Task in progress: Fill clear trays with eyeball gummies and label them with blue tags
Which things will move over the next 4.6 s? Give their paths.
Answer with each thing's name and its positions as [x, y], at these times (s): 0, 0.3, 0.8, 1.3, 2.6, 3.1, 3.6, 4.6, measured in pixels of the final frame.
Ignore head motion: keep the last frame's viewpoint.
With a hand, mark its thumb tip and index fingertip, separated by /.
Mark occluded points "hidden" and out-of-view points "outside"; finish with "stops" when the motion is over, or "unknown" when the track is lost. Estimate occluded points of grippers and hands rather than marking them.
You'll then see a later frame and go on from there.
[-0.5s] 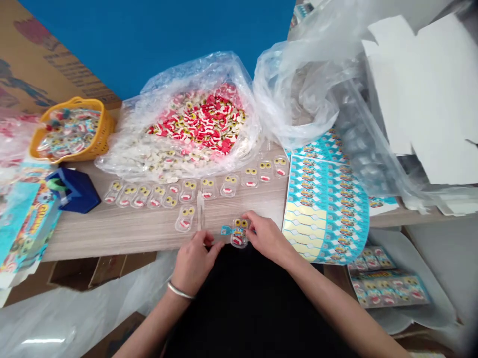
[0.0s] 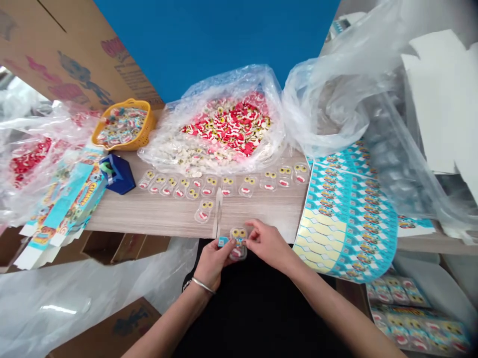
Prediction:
clear tray of eyeball gummies: [238, 244] [248, 213] [287, 226] [277, 208] [123, 128] hidden hidden hidden
blue sticker tag: [235, 242] [249, 213] [280, 222] [273, 209] [124, 130] hidden hidden hidden
left hand: [238, 238]/[237, 243] [247, 211]/[243, 216] [284, 220]/[281, 221] [276, 208]/[270, 208] [132, 129]/[129, 135] unknown
right hand: [247, 241]/[243, 227] [269, 216]/[268, 219] [288, 225]/[280, 224] [285, 211]/[280, 209] [221, 212]/[211, 195] unknown

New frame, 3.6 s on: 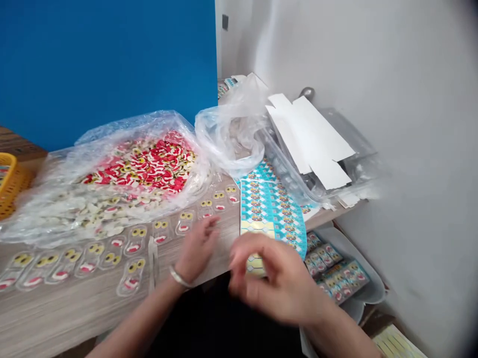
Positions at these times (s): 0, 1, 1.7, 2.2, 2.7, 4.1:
clear tray of eyeball gummies: [131, 276] [131, 276] [131, 276] [131, 276] [132, 283] [196, 260]
blue sticker tag: hidden [252, 224] [274, 211] [221, 228] outside [197, 267]
sheet of blue sticker tags: [270, 219] [277, 221] [274, 228] [282, 227] stops
left hand: [220, 228]/[220, 218] [254, 230]/[255, 227] [253, 233]/[263, 232] [216, 237]/[214, 241] outside [191, 267]/[190, 276]
right hand: [247, 277]/[248, 268] [255, 223]/[251, 227] [282, 208]/[277, 212] [224, 262]/[216, 255] [120, 306]/[125, 277] [206, 263]/[206, 252]

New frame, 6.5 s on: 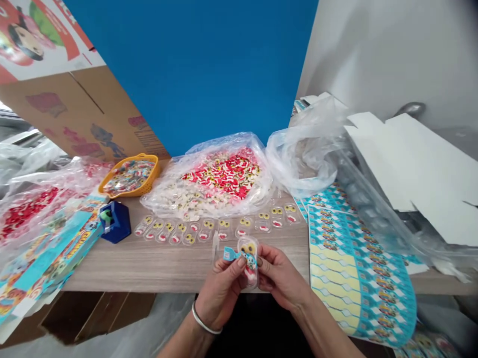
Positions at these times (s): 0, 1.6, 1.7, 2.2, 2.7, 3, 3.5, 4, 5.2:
clear tray of eyeball gummies: [249, 263] [249, 260] [249, 258] [151, 188] hidden hidden hidden hidden hidden
blue sticker tag: [246, 260] [249, 262] [249, 259] [151, 189] hidden hidden hidden hidden hidden
blue sticker tag: hidden hidden hidden hidden hidden hidden hidden [327, 245] [362, 246]
left hand: [246, 260]/[249, 259] [248, 258]/[248, 256] [246, 258]/[245, 257] [154, 185]/[153, 189] [184, 192]/[186, 189] [295, 259]/[293, 251] [320, 254]/[313, 243] [331, 253]/[323, 247] [338, 251]/[344, 254]

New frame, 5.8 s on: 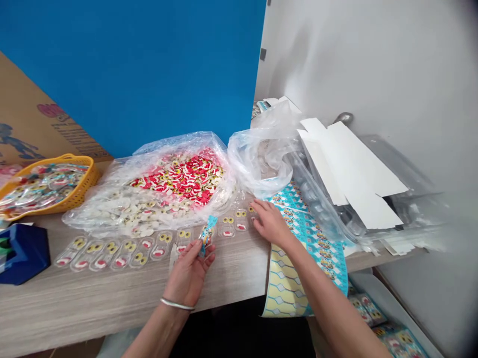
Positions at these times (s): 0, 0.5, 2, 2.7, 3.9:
clear tray of eyeball gummies: [253, 214] [232, 263] [224, 275] [184, 325] [218, 272]
blue sticker tag: [207, 235] [208, 250] [224, 272] [172, 328] [212, 276]
left hand: [202, 243]/[202, 243] [198, 259]/[196, 261] [215, 268]/[216, 270] [180, 320]/[182, 322] [218, 278]/[213, 274]
right hand: [256, 219]/[248, 205] [230, 276]/[230, 255] [233, 274]/[231, 262] [192, 315]/[190, 300] [230, 268]/[228, 264]

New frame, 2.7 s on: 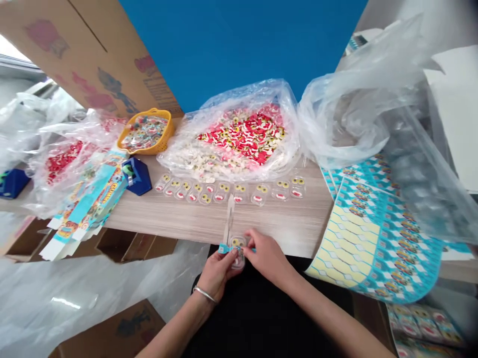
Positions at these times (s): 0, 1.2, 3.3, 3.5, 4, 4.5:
clear tray of eyeball gummies: [237, 253] [287, 225] hidden hidden hidden hidden
blue sticker tag: [232, 251] [275, 222] hidden hidden hidden hidden
sheet of blue sticker tags: [377, 244] [377, 244] [377, 244] [377, 244] [376, 248] [383, 255]
left hand: [240, 247]/[238, 250] [284, 224]/[274, 222] [233, 182]/[233, 172] [286, 213]/[289, 206] [347, 219]/[340, 212] [349, 228]/[341, 222]
right hand: [247, 248]/[244, 237] [296, 219]/[289, 218] [287, 225]/[283, 223] [325, 229]/[315, 227] [378, 254]/[371, 248] [346, 222]/[341, 215]

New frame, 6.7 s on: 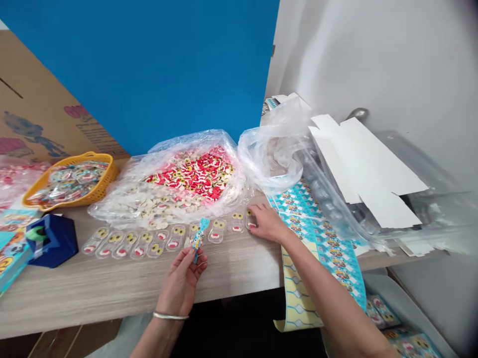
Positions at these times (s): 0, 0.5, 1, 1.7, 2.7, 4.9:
clear tray of eyeball gummies: [252, 219] [236, 262] [237, 263] [233, 269] [203, 296] hidden
blue sticker tag: [198, 240] [223, 248] [238, 270] [233, 267] [205, 294] hidden
left hand: [198, 252]/[193, 252] [217, 258]/[215, 260] [234, 271]/[232, 274] [226, 265]/[222, 266] [202, 296]/[197, 295] [120, 202]/[117, 211]
right hand: [253, 228]/[249, 211] [243, 273]/[242, 252] [246, 266]/[247, 268] [241, 264]/[240, 258] [222, 286]/[227, 290] unknown

